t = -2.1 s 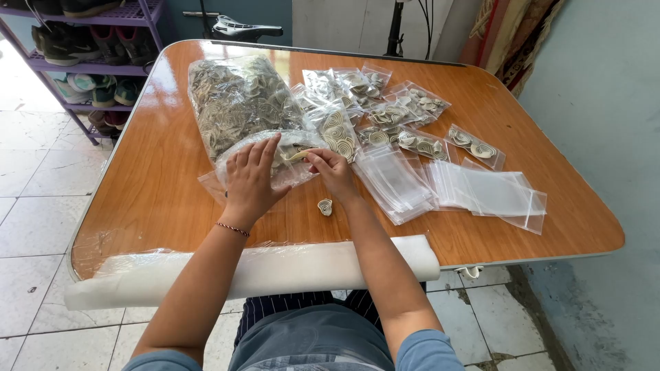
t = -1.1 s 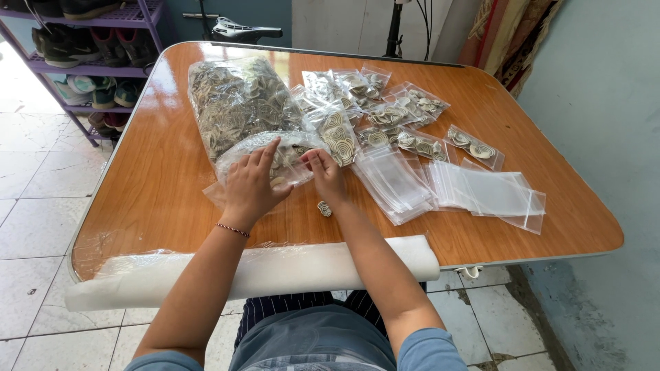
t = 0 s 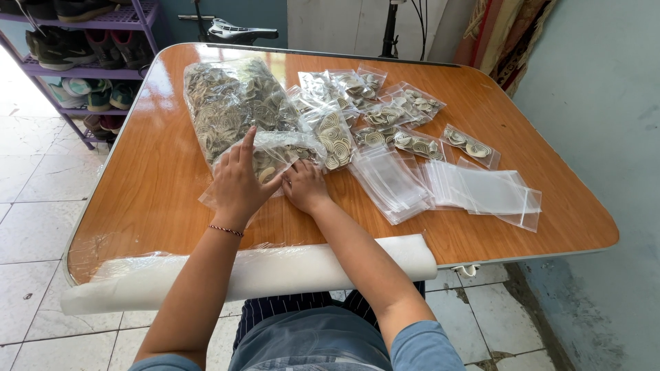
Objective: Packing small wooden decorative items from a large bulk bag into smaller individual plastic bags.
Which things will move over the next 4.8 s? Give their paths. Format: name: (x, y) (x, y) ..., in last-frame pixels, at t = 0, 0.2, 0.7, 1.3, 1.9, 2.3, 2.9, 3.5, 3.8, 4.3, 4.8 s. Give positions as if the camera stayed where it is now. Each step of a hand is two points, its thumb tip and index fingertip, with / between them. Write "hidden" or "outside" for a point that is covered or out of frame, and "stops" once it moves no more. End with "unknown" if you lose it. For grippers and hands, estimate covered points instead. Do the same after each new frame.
right hand: (283, 181)/(288, 174) (283, 181)/(287, 172) (285, 178)/(293, 165) (284, 177)/(292, 168) (284, 178)/(291, 169) (282, 177)/(290, 170) (292, 170)/(295, 162) (277, 179)/(280, 182) (279, 180)/(286, 180) (282, 173)/(288, 172) (304, 154)/(305, 154)

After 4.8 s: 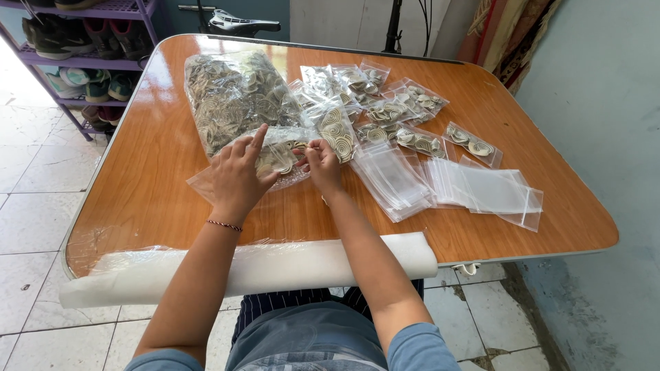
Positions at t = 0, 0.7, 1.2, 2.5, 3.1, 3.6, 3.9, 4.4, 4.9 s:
large striped spiral wooden ornament: hidden hidden hidden hidden hidden (296, 164) (304, 154) (295, 145) (290, 149)
left hand: (276, 174)/(266, 125) (275, 175)/(259, 123) (278, 174)/(259, 122) (279, 175)/(259, 123) (280, 175)/(259, 124) (277, 175)/(256, 123) (275, 173)/(252, 121) (279, 178)/(266, 125) (275, 179)/(269, 128)
right hand: (306, 149)/(307, 148) (309, 147)/(307, 146) (275, 183)/(279, 179) (274, 184)/(286, 173) (276, 181)/(283, 178) (281, 172)/(288, 155) (296, 153)/(298, 146) (301, 147)/(302, 139) (291, 155)/(298, 137)

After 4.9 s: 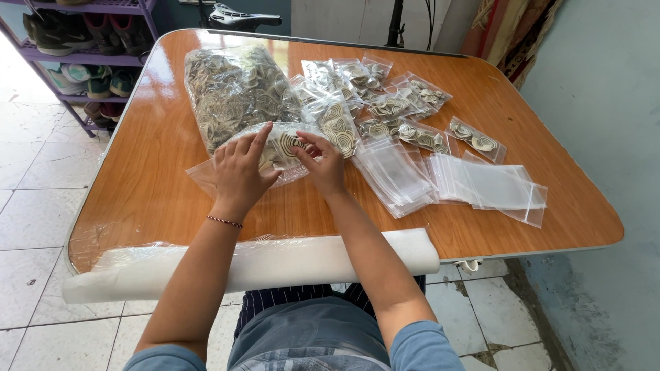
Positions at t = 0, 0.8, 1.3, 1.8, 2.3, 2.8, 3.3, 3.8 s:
small clear zip bag: (250, 163) (253, 167) (257, 170) (256, 170) (259, 166) (284, 173) (289, 159) (256, 136)
large striped spiral wooden ornament: (291, 144) (282, 157) (281, 163) (282, 165) (278, 154) (293, 143) (296, 149) (263, 136)
left hand: (276, 175)/(269, 123) (277, 181)/(273, 129) (281, 177)/(280, 135) (276, 169)/(275, 133) (271, 157)/(260, 124) (279, 159)/(261, 125) (281, 166)/(284, 147) (260, 141)/(247, 123)
right hand: (291, 150)/(298, 133) (287, 157)/(287, 147) (286, 162)/(285, 156) (293, 157)/(288, 155) (286, 164)/(291, 136) (306, 144)/(306, 136) (317, 135)/(315, 135) (281, 163)/(282, 150)

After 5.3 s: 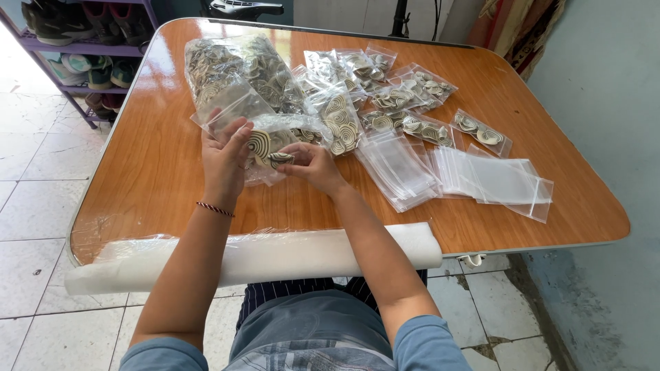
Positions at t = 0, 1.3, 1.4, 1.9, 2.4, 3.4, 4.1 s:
small clear zip bag: (247, 129) (261, 113) (262, 114) (269, 117) (269, 120) (302, 160) (306, 129)
large striped spiral wooden ornament: (258, 143) (264, 122) (267, 122) (273, 124) (275, 124) (305, 160) (312, 143)
left hand: (249, 130)/(218, 111) (264, 136)/(265, 119) (265, 137)/(265, 120) (268, 140)/(268, 125) (267, 144)/(259, 126) (292, 167)/(295, 150) (272, 144)/(245, 115)
right hand: (276, 170)/(278, 152) (290, 153)/(286, 152) (288, 154)/(286, 154) (286, 161)/(285, 158) (278, 163)/(277, 157) (302, 137)/(301, 138) (323, 129)/(322, 125)

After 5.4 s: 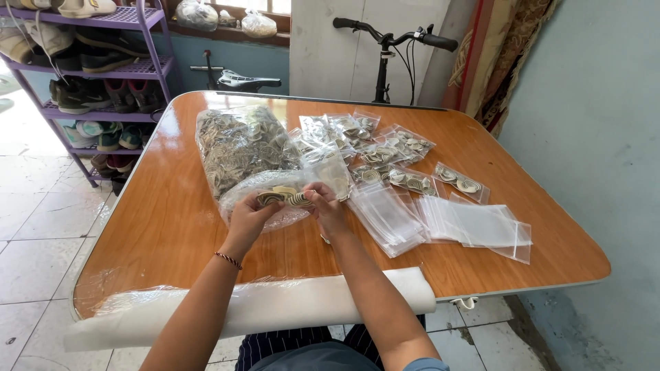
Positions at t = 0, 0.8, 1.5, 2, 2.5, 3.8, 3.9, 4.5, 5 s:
small clear zip bag: (307, 185) (308, 186) (306, 187) (311, 186) (286, 175) (294, 193) (294, 193) (273, 184) (271, 183)
large striped spiral wooden ornament: (299, 199) (305, 195) (301, 200) (307, 201) (293, 180) (296, 197) (295, 198) (279, 196) (279, 198)
left hand: (287, 203)/(278, 200) (287, 205)/(271, 186) (289, 203)/(277, 196) (285, 202)/(279, 189) (255, 186)/(252, 184) (276, 200)/(284, 194) (280, 200)/(288, 189) (270, 191)/(261, 199) (274, 188)/(263, 194)
right hand: (307, 191)/(308, 190) (298, 196)/(305, 188) (303, 193)/(308, 190) (309, 191)/(317, 186) (302, 195)/(301, 189) (312, 190)/(305, 186) (307, 196)/(304, 179) (293, 200)/(296, 183) (296, 198)/(294, 195)

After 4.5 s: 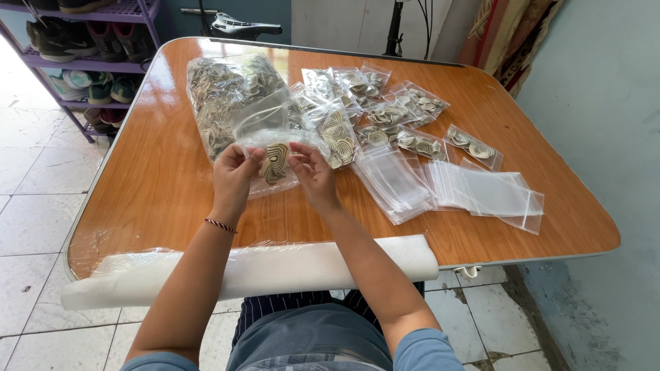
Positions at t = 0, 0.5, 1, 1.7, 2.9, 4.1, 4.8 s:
left hand: (265, 149)/(255, 159) (269, 147)/(258, 153) (277, 163)/(270, 138) (278, 162)/(273, 139) (280, 173)/(282, 148) (284, 169)/(280, 148) (279, 167)/(272, 156)
right hand: (290, 160)/(293, 142) (293, 158)/(292, 154) (286, 169)/(284, 165) (273, 177)/(284, 167) (298, 164)/(295, 163) (277, 174)/(286, 169) (280, 169)/(288, 162)

